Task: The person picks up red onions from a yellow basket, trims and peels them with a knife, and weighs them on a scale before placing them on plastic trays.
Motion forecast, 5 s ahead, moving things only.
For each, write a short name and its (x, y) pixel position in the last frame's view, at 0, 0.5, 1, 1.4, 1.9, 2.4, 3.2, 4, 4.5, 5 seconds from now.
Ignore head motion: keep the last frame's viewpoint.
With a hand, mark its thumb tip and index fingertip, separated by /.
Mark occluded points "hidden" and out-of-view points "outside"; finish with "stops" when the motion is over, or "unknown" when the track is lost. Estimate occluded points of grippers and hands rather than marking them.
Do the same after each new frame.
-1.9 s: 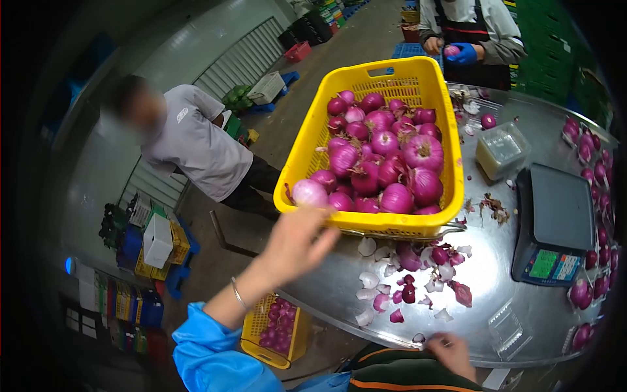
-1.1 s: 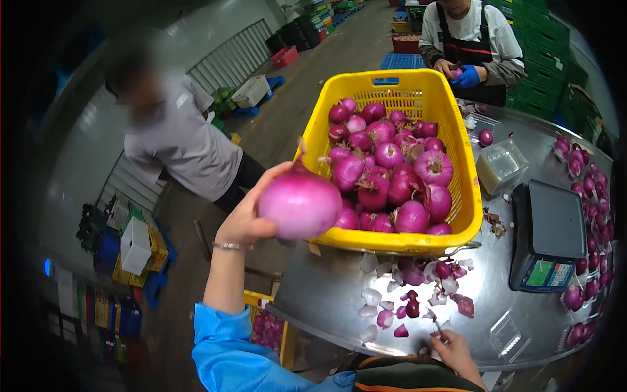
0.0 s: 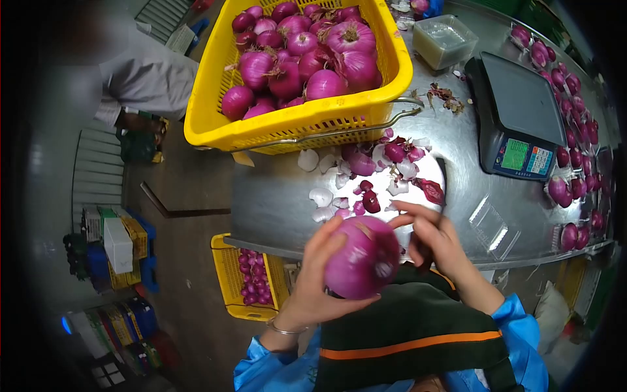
curved knife with red handle: (427, 245) (423, 251) (401, 256) (389, 265) (410, 209) (396, 251) (521, 206) (538, 244) (563, 242) (556, 268)
large pale red onion: (361, 258) (349, 253) (368, 268) (359, 262) (376, 252) (352, 263) (504, 204) (549, 105) (543, 105) (553, 218)
clear plastic tray: (493, 228) (493, 228) (493, 228) (493, 228) (493, 228) (493, 228) (493, 228) (493, 228) (553, 233) (543, 217)
left hand: (372, 289)/(345, 231) (321, 287)/(336, 224) (354, 308)/(346, 227) (364, 305)/(332, 222) (379, 303)/(335, 221) (305, 274)/(355, 231) (489, 233)/(496, 180) (525, 32)/outside (534, 120)/(529, 79) (540, 231)/(558, 210)
right hand: (415, 219)/(395, 212) (410, 250)/(400, 221) (409, 250)/(386, 220) (406, 253)/(386, 226) (401, 225)/(377, 231) (412, 242)/(392, 212) (506, 224)/(504, 197) (534, 234)/(531, 231) (558, 239)/(561, 239) (553, 254)/(553, 251)

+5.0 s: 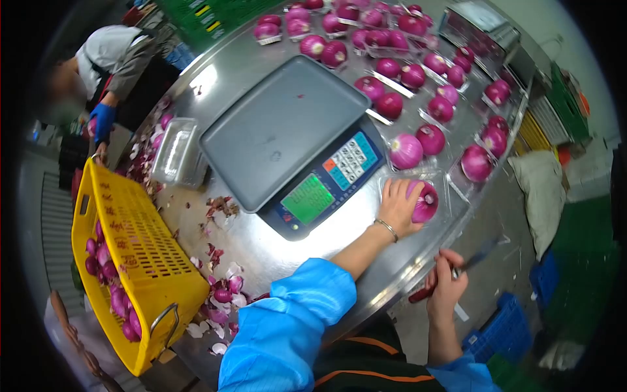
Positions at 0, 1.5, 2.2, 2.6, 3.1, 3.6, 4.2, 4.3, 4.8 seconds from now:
curved knife with red handle: (460, 269) (267, 385) (263, 331) (228, 346) (206, 387) outside outside outside (209, 384)
large pale red onion: (421, 201) (406, 208) stops
red onion with long stem: (119, 310) (119, 310) (113, 308) outside outside outside outside stops
left hand: (420, 222)/(422, 182) (147, 382)/(134, 376) (128, 318)/(107, 292) outside/(136, 374) outside/(227, 386) outside/(210, 388) outside outside outside
right hand: (442, 259)/(442, 252) outside/(287, 390) (255, 333)/(262, 337) (223, 351)/(229, 351) outside/(204, 388) (244, 390)/(216, 387) outside/(210, 391) outside/(210, 391) outside/(201, 389)

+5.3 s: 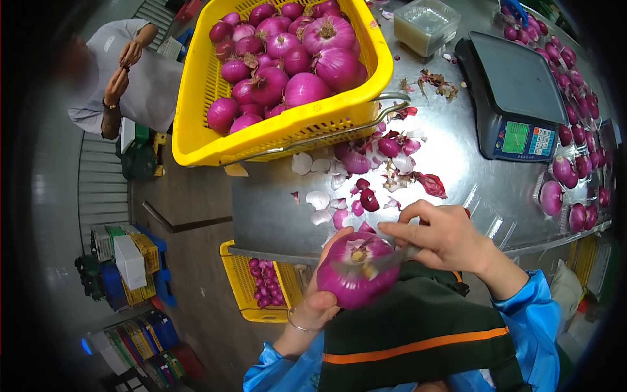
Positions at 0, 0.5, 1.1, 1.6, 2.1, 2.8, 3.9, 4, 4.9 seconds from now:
curved knife with red handle: (384, 262) (377, 280) (420, 223) (417, 234) (378, 258) (417, 228) (518, 257) (534, 244) (524, 224)
red onion with long stem: (358, 270) (356, 272) (344, 276) (357, 250) (347, 275) (392, 248) (544, 88) (544, 88) (543, 109)
left hand: (334, 298)/(350, 232) (378, 314)/(324, 235) (370, 313)/(299, 244) (322, 295)/(347, 228) (341, 316)/(319, 233) (408, 266)/(369, 247) (526, 33)/(503, 11) (505, 8)/outside (545, 128)/(537, 90)
right hand: (406, 248)/(385, 219) (400, 263)/(375, 232) (427, 227)/(416, 198) (390, 265)/(378, 227) (406, 240)/(379, 218) (412, 236)/(385, 216) (511, 266)/(508, 263) (527, 235)/(524, 244) (517, 223)/(517, 217)

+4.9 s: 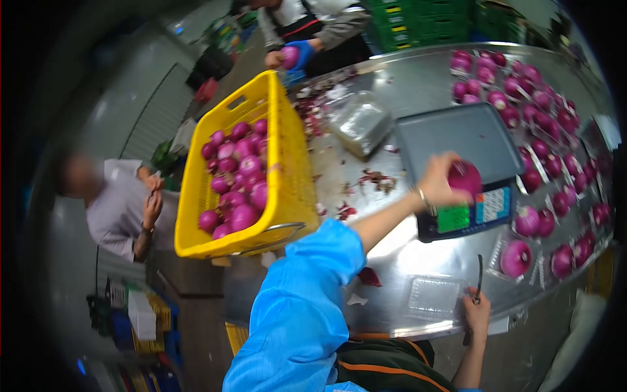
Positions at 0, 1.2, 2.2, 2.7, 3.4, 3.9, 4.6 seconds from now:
curved knife with red handle: (476, 297) (320, 290) (262, 320) (250, 342) (288, 306) (290, 304) (282, 320)
red onion with long stem: (463, 179) (422, 295) stops
dark red onion: hidden hidden (217, 320) (247, 341) (237, 339) (237, 342) (247, 321)
left hand: (466, 201)/(457, 160) (224, 215)/(225, 185) (204, 332)/(227, 308) (240, 360)/(252, 326) (244, 360)/(229, 319) (256, 364)/(223, 322) (235, 338)/(249, 304)
right hand: (465, 298)/(469, 290) (309, 306)/(313, 307) (264, 322)/(253, 312) (269, 335)/(245, 316) (294, 312)/(278, 290) (294, 315)/(277, 297) (275, 325)/(265, 308)

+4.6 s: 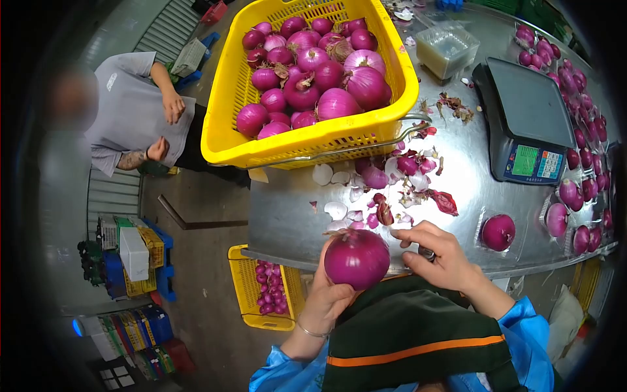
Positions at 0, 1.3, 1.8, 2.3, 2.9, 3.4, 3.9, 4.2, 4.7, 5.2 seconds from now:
curved knife with red handle: (421, 250) (515, 230) (540, 235) (553, 256) (605, 198) hidden hidden hidden (481, 202) (460, 181)
red onion with long stem: (498, 232) (500, 229) (522, 240) (539, 234) (597, 178) (586, 166) hidden hidden hidden hidden
dark red onion: (357, 259) (493, 235) (504, 238) (526, 226) (586, 171) hidden hidden hidden hidden hidden
round red onion: (252, 120) (252, 120) (252, 120) (252, 120) (252, 120) (252, 120) (252, 120) (252, 120) (266, 101) (270, 106)
clear plastic tray: (499, 235) (499, 235) (513, 242) (533, 234) (592, 177) hidden hidden hidden hidden hidden
clear plastic tray: hidden hidden hidden hidden hidden hidden (453, 41) (488, 227) hidden hidden
left hand: (353, 290)/(345, 231) (493, 257)/(495, 214) (492, 254)/(503, 214) (525, 241)/(519, 207) (587, 182)/(585, 173) (515, 50)/(510, 30) (484, 51)/(479, 49) (478, 244)/(484, 230) (246, 112)/(248, 80) (249, 129)/(253, 87)
right hand: (404, 259)/(395, 234) (500, 238)/(516, 225) (532, 246)/(545, 228) (547, 255)/(550, 241) (603, 192)/(604, 185) (605, 201)/(605, 200) (562, 225)/(561, 219) (553, 216)/(548, 202) (457, 213)/(459, 225) (436, 213)/(435, 220)

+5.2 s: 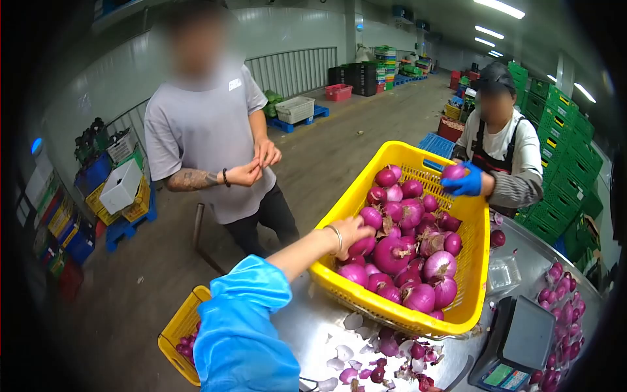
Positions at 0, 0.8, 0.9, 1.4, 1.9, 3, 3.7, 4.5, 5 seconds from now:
curved knife with red handle: (458, 377) outside outside outside (429, 386) outside outside outside outside
round red onion: (361, 244) (358, 385) outside outside outside outside outside outside outside
left hand: (346, 258)/(375, 231) outside/(358, 370) outside/(363, 378) outside outside outside outside outside (423, 293)/(424, 268)
right hand: (430, 391)/outside outside outside outside outside outside outside outside outside

